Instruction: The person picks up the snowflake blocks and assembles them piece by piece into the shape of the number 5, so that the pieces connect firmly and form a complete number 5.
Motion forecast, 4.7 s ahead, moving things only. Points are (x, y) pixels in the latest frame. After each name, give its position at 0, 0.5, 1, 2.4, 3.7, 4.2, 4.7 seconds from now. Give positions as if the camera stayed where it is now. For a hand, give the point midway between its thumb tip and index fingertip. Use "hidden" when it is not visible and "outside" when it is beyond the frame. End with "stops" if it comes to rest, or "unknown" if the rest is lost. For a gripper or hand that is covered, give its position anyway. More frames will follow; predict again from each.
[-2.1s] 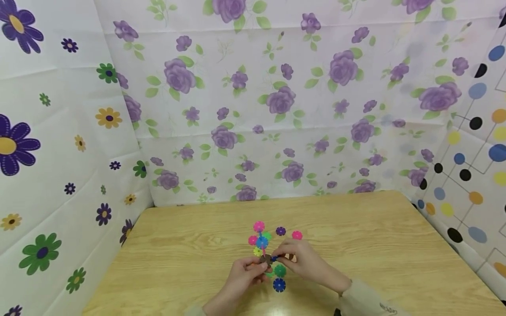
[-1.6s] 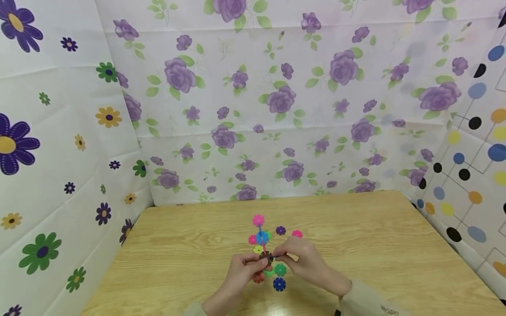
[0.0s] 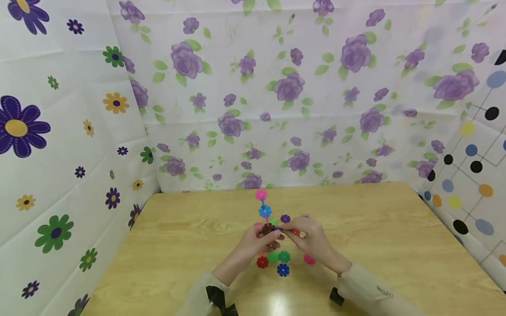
multicolored snowflake block assembly: (266, 212) (264, 210) (257, 210) (258, 204) (263, 206) (267, 209) (264, 210)
dark blue snowflake block: (277, 229) (274, 229) (267, 228) (268, 224) (275, 224) (279, 227) (276, 228)
pink snowflake block: (309, 259) (309, 259) (309, 259) (300, 248) (288, 225) (290, 229) (286, 230)
left hand: (277, 230) (274, 229) (266, 227) (266, 223) (274, 222) (277, 226) (273, 227)
right hand: (278, 228) (279, 228) (296, 241) (295, 243) (284, 222) (284, 225) (281, 228)

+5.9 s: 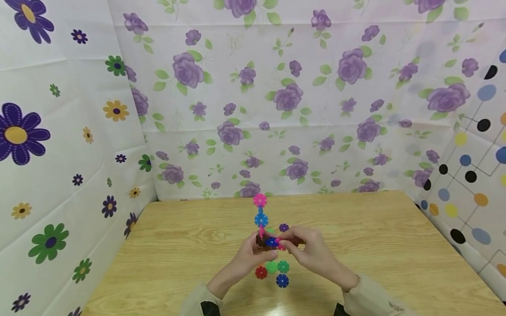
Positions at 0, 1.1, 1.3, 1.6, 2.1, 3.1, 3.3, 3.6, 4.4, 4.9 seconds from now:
dark blue snowflake block: (271, 242) (267, 246) (266, 245) (264, 246) (260, 246) (260, 245) (260, 244) (259, 241) stops
pink snowflake block: (279, 241) (277, 244) (276, 244) (273, 246) (270, 246) stops
dark green snowflake block: (283, 267) (283, 267) (283, 267) (283, 267) (283, 267) (282, 261) (282, 249) (280, 245) stops
right hand: (276, 240) (273, 240) (273, 239) (273, 238) (278, 256) (279, 255) (277, 247) (276, 242) stops

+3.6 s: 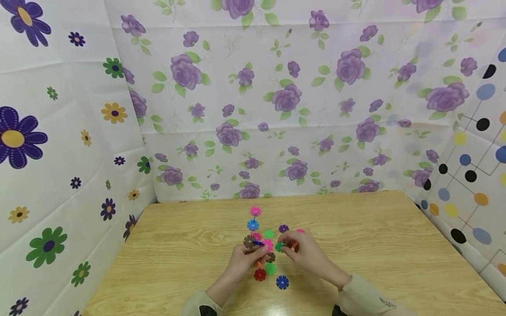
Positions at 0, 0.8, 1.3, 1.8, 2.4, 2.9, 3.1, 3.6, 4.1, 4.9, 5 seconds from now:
dark blue snowflake block: (259, 243) (258, 244) (260, 242) (258, 239) (257, 238) (256, 239) (255, 239) (249, 239) stops
pink snowflake block: (268, 246) (267, 248) (268, 245) (267, 241) (266, 241) (265, 244) (264, 243) (257, 241) stops
dark green snowflake block: (280, 247) (275, 251) (277, 249) (276, 245) (275, 246) (272, 251) (271, 251) (266, 248) stops
left hand: (265, 246) (265, 248) (266, 244) (265, 242) (264, 236) (265, 238) (265, 238) (259, 236) stops
right hand: (275, 244) (271, 248) (273, 246) (271, 243) (271, 244) (268, 249) (267, 250) (270, 249) (274, 275) stops

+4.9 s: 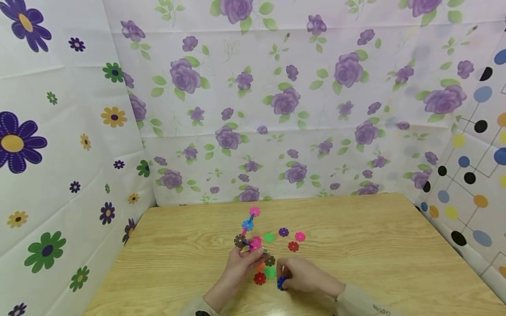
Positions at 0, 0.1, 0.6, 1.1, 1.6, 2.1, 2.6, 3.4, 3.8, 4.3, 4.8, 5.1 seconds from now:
blue snowflake block: (281, 283) (281, 280) (280, 262) (278, 262) (279, 262) (278, 261) (277, 258) (277, 255) (277, 255) (275, 257) (274, 258) (270, 262)
left hand: (256, 242) (256, 242) (257, 242) (260, 245) (262, 246) (262, 246) (261, 246) (263, 243) (264, 244) (265, 247) stops
right hand: (277, 279) (276, 275) (276, 256) (272, 251) (273, 252) (274, 251) (273, 253) (274, 251) (274, 251) (274, 253) (272, 255) (269, 260)

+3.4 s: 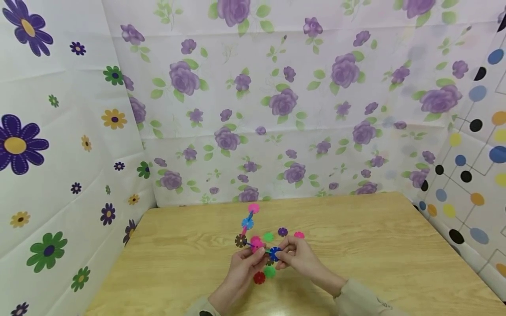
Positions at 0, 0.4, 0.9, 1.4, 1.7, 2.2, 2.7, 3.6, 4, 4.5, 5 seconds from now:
multicolored snowflake block assembly: (247, 224) (249, 224) (251, 226) (251, 224) (256, 223) (268, 223) (272, 222) (267, 227) stops
dark blue snowflake block: (249, 244) (250, 244) (251, 246) (251, 245) (251, 243) (257, 237) (259, 233) (255, 235) stops
blue snowflake block: (275, 254) (275, 254) (274, 256) (273, 257) (269, 262) (268, 262) (266, 259) (261, 257) stops
left hand: (262, 243) (263, 244) (264, 246) (262, 247) (261, 248) (265, 253) (266, 260) (260, 255) stops
right hand: (273, 250) (273, 251) (273, 253) (271, 254) (268, 259) (265, 262) (265, 258) (270, 265) (268, 271) stops

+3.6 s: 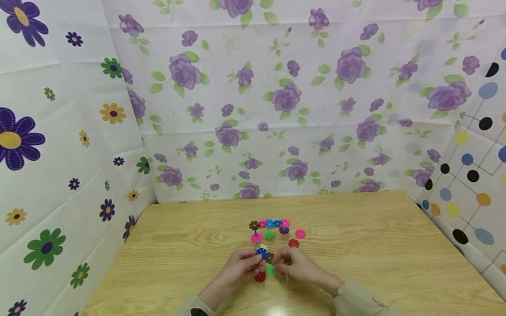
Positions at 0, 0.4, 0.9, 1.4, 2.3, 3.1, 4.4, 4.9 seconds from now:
multicolored snowflake block assembly: (269, 225) (270, 225) (269, 225) (269, 222) (270, 221) (272, 218) (264, 222) (249, 219)
dark blue snowflake block: (256, 233) (256, 233) (256, 234) (255, 231) (256, 231) (258, 230) (250, 235) (238, 234)
pink snowflake block: (258, 239) (258, 239) (258, 239) (258, 237) (258, 238) (259, 238) (254, 242) (242, 241)
dark green snowflake block: (259, 247) (259, 246) (258, 245) (258, 246) (260, 247) (262, 247) (257, 252) (247, 251)
blue snowflake block: (262, 255) (262, 253) (262, 252) (262, 254) (263, 255) (265, 257) (261, 259) (251, 258)
light green snowflake block: (270, 270) (270, 270) (269, 268) (271, 270) (272, 255) (272, 256) hidden hidden
right hand: (271, 263) (268, 269) (267, 266) (268, 269) (270, 250) (270, 254) (265, 254) (268, 251)

